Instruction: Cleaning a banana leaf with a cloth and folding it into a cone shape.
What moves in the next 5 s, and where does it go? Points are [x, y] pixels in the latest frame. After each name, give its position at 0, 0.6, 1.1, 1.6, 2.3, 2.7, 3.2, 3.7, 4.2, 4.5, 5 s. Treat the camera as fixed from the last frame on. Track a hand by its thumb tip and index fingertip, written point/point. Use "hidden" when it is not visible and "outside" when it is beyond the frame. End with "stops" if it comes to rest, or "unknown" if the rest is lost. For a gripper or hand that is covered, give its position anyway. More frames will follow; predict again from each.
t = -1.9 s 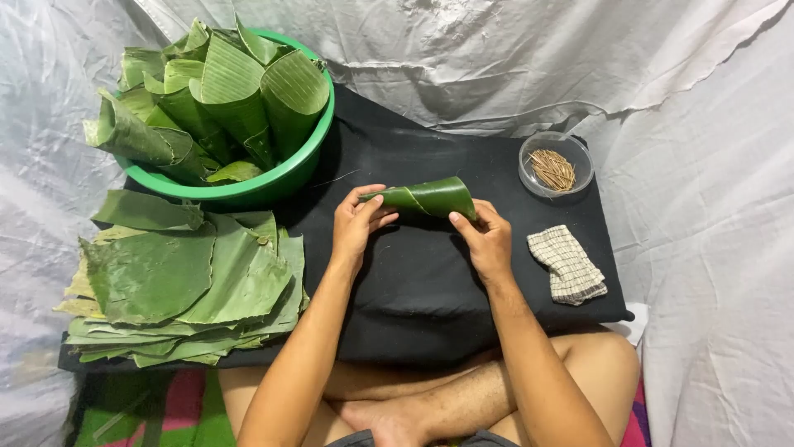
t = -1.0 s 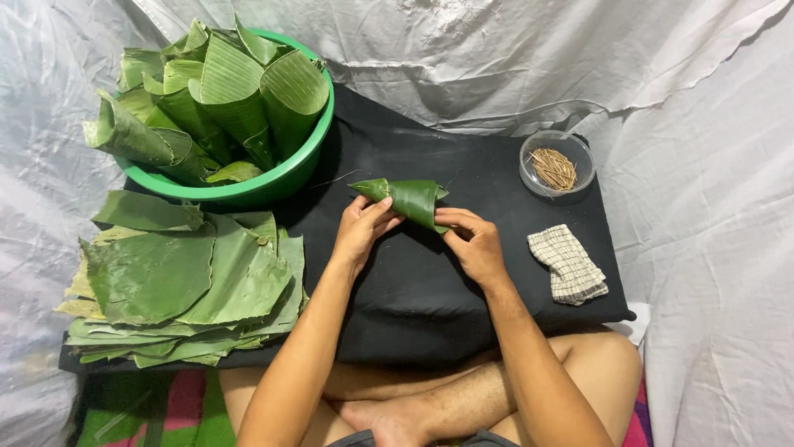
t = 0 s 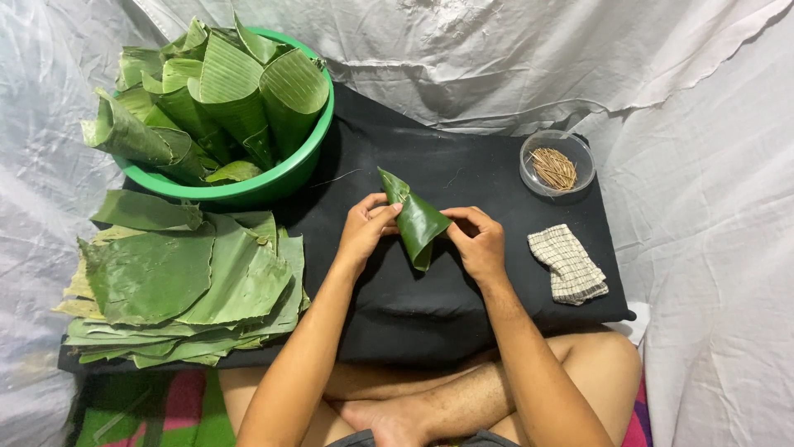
green banana leaf cone: [416, 217] [414, 210] [412, 206] [433, 227] [426, 219] [424, 193] [411, 185] [423, 185] [421, 187] [416, 189] [423, 199]
left hand: [400, 206]/[397, 196] [418, 223]/[411, 199] [407, 214]/[403, 192] [424, 237]/[431, 211] [405, 205]/[394, 189] [409, 211]/[387, 189] [403, 207]/[388, 188] [421, 232]/[413, 206] [420, 230]/[417, 209] [423, 230]/[418, 203] [427, 240]/[421, 215]
right hand: [443, 225]/[441, 216] [444, 224]/[440, 211] [448, 222]/[439, 209] [446, 217]/[445, 213] [468, 209]/[464, 205] [463, 210]/[464, 203] [438, 226]/[445, 214] [426, 241]/[435, 232] [425, 245]/[430, 239] [424, 244]/[429, 241] [431, 235]/[437, 226]

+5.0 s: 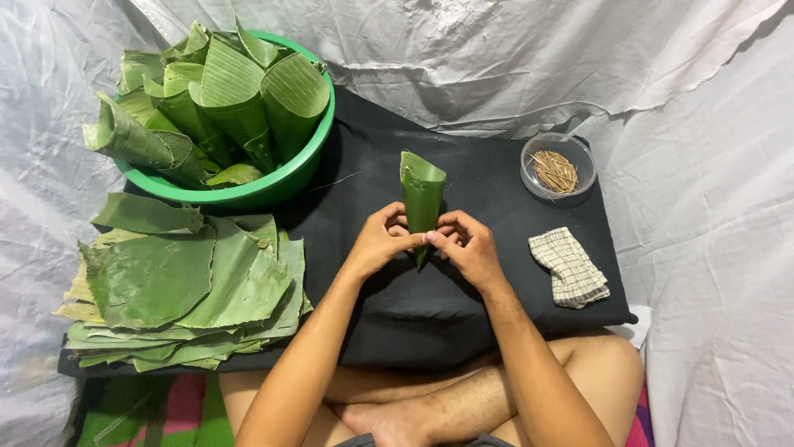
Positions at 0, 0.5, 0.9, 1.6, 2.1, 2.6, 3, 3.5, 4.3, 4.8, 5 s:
green banana leaf cone: [422, 200] [427, 202] [430, 203] [428, 205] [425, 203] [427, 203] [429, 202] [432, 208] [432, 208] [433, 212] [438, 217]
left hand: [426, 241]/[420, 216] [423, 230]/[421, 212] [420, 228]/[414, 211] [417, 221]/[415, 216] [416, 220]/[412, 217] [413, 214]/[412, 218] [417, 221]/[413, 218] [420, 226]/[412, 222] [426, 239]/[418, 208] [427, 242]/[424, 212] [427, 248]/[427, 219]

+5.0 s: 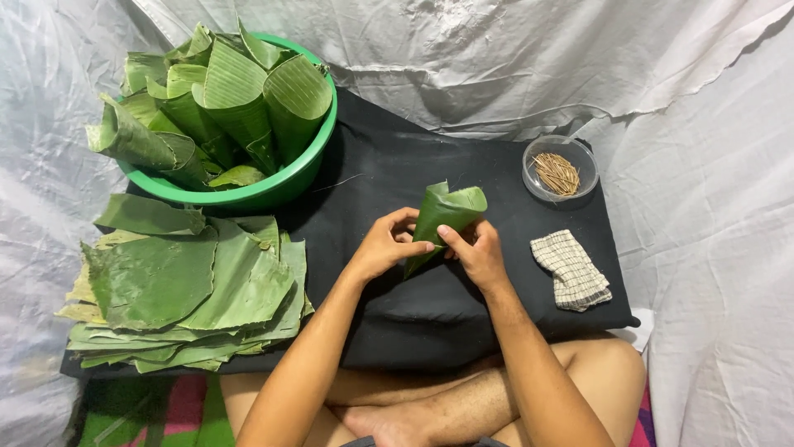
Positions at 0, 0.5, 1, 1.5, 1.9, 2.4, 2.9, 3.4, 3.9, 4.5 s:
green banana leaf cone: [440, 219] [445, 216] [443, 207] [434, 203] [427, 202] [415, 210] [415, 214] [415, 226] [425, 245] [444, 224]
left hand: [429, 250]/[429, 220] [427, 243]/[430, 220] [416, 219]/[411, 206] [406, 209]/[401, 198] [406, 210]/[396, 201] [393, 199]/[394, 196] [397, 201]/[400, 199] [409, 212]/[406, 204] [426, 229]/[423, 214] [427, 236]/[423, 215]
right hand: [439, 227]/[451, 231] [459, 214]/[468, 209] [461, 218]/[476, 195] [456, 220]/[471, 198] [445, 228]/[461, 202] [457, 218]/[453, 220] [459, 215]/[461, 212] [438, 230]/[435, 239] [435, 233]/[436, 237] [463, 217]/[459, 222]

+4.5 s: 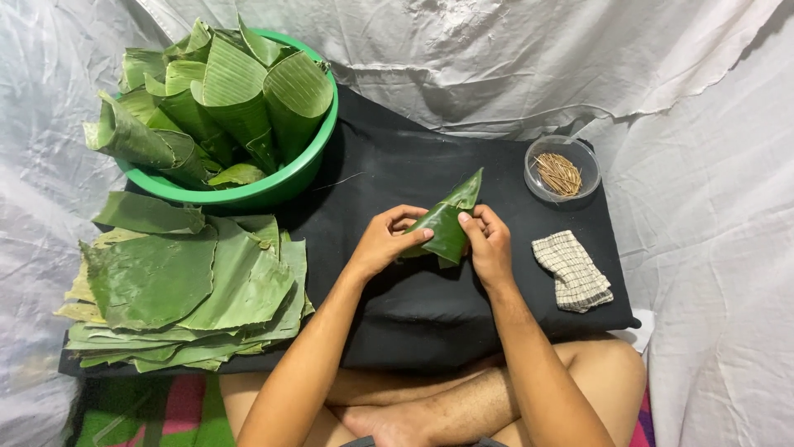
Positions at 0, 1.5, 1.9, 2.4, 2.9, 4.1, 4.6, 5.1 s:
green banana leaf cone: [445, 223] [428, 212] [415, 203] [405, 189] [404, 186] [435, 206] [432, 206] [431, 201]
left hand: [428, 235]/[424, 215] [418, 213]/[401, 195] [407, 208]/[388, 188] [390, 195]/[370, 182] [412, 209]/[398, 191] [424, 228]/[422, 208] stops
right hand: [464, 216]/[460, 221] [483, 204]/[467, 205] [468, 210]/[459, 206] [455, 220]/[451, 213] [436, 235]/[435, 229] [449, 224]/[453, 214] [442, 231]/[444, 216] [440, 234]/[444, 217]

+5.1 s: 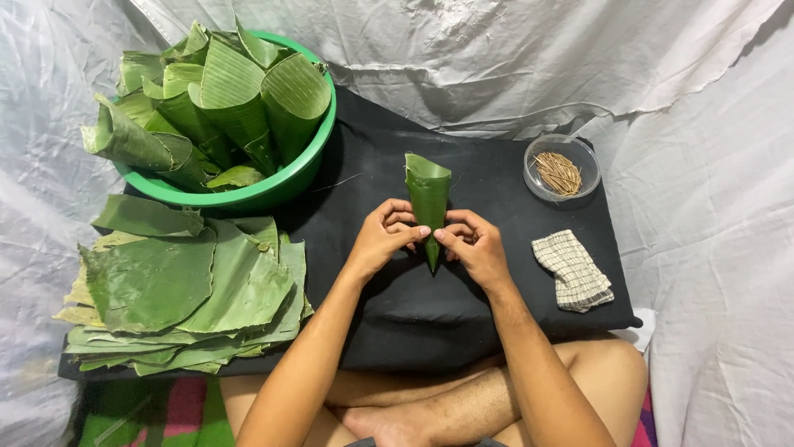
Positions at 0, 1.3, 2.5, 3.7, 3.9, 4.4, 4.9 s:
green banana leaf cone: [429, 201] [434, 214] [419, 193] [421, 225] [421, 236] [424, 245] [423, 232]
left hand: [426, 233]/[415, 211] [426, 237]/[423, 210] [427, 234]/[417, 227] [410, 225]/[413, 218] [413, 214]/[422, 212] [420, 220]/[422, 209] [416, 214]/[412, 191]

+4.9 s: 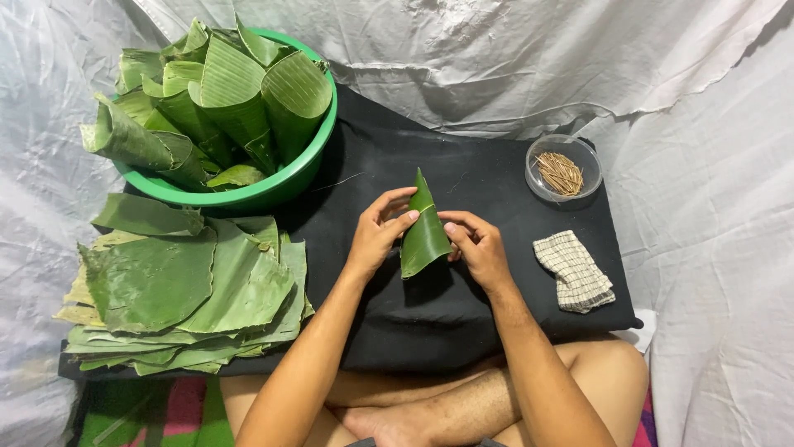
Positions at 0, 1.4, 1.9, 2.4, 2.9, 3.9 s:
green banana leaf cone: [423, 231] [435, 223] [432, 214] stops
left hand: [416, 213]/[412, 190] [433, 238]/[420, 206] [428, 235]/[417, 204] [427, 231]/[417, 198] [427, 235]/[416, 198] [425, 235]/[420, 203]
right hand: [446, 225]/[439, 216] [454, 221]/[458, 209] [449, 224]/[452, 211] [448, 226]/[450, 219] stops

